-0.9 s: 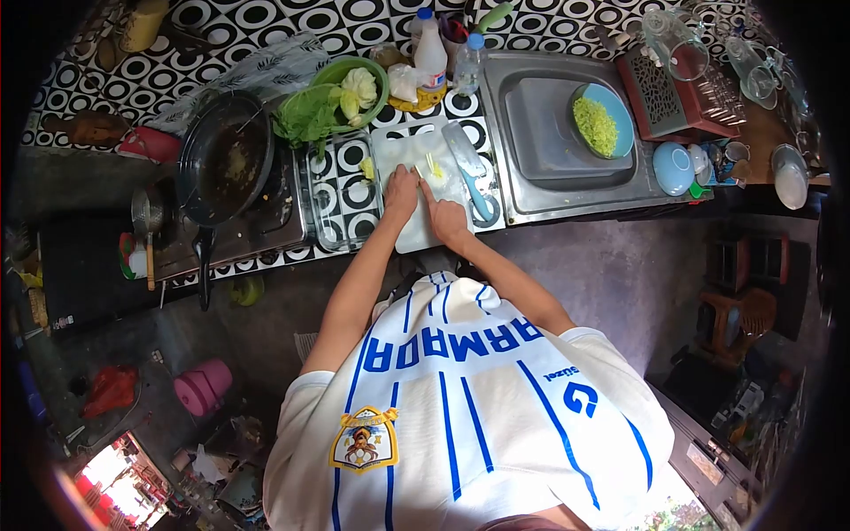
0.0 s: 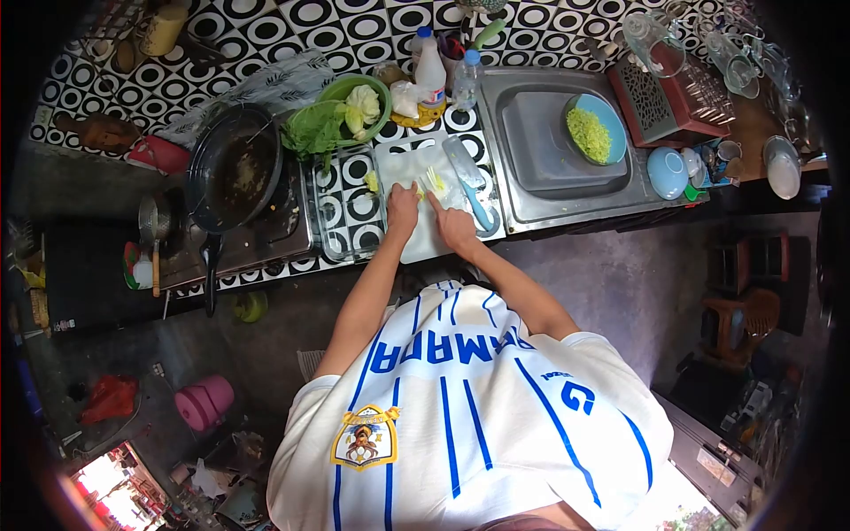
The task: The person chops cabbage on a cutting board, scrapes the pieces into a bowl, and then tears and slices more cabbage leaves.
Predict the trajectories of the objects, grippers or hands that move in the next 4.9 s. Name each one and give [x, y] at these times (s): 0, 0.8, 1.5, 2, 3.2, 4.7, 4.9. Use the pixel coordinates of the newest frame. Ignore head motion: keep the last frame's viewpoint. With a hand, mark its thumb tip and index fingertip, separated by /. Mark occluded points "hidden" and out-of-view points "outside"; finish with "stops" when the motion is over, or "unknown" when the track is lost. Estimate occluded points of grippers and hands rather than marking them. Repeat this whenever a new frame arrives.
thin sliced cabbage strips: [436, 181] [436, 181] [436, 181] [436, 181] [436, 181] [428, 196] [424, 199]
left hand: [417, 196]/[415, 182] [417, 196]/[411, 184] [417, 197]/[408, 179] [416, 199]/[408, 180] [412, 196]/[405, 182] [419, 200]/[405, 187] [409, 201]/[396, 185]
right hand: [443, 220]/[433, 189] [442, 227]/[429, 195] [444, 227]/[428, 196] [449, 232]/[434, 202] [448, 216]/[440, 185] [459, 207]/[437, 184] [461, 217]/[439, 194]

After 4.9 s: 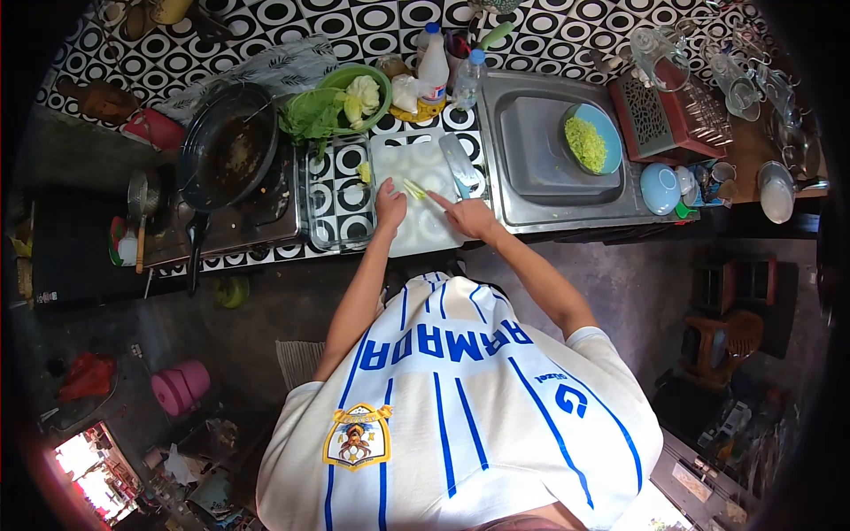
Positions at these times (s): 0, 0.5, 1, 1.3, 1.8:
small kitchen knife: [424, 191] [427, 190] [424, 174] [411, 192] [422, 211]
right hand: [452, 215]/[431, 189] [456, 209]/[433, 190] [445, 194]/[426, 172] [439, 201]/[417, 190] [451, 221]/[429, 209]

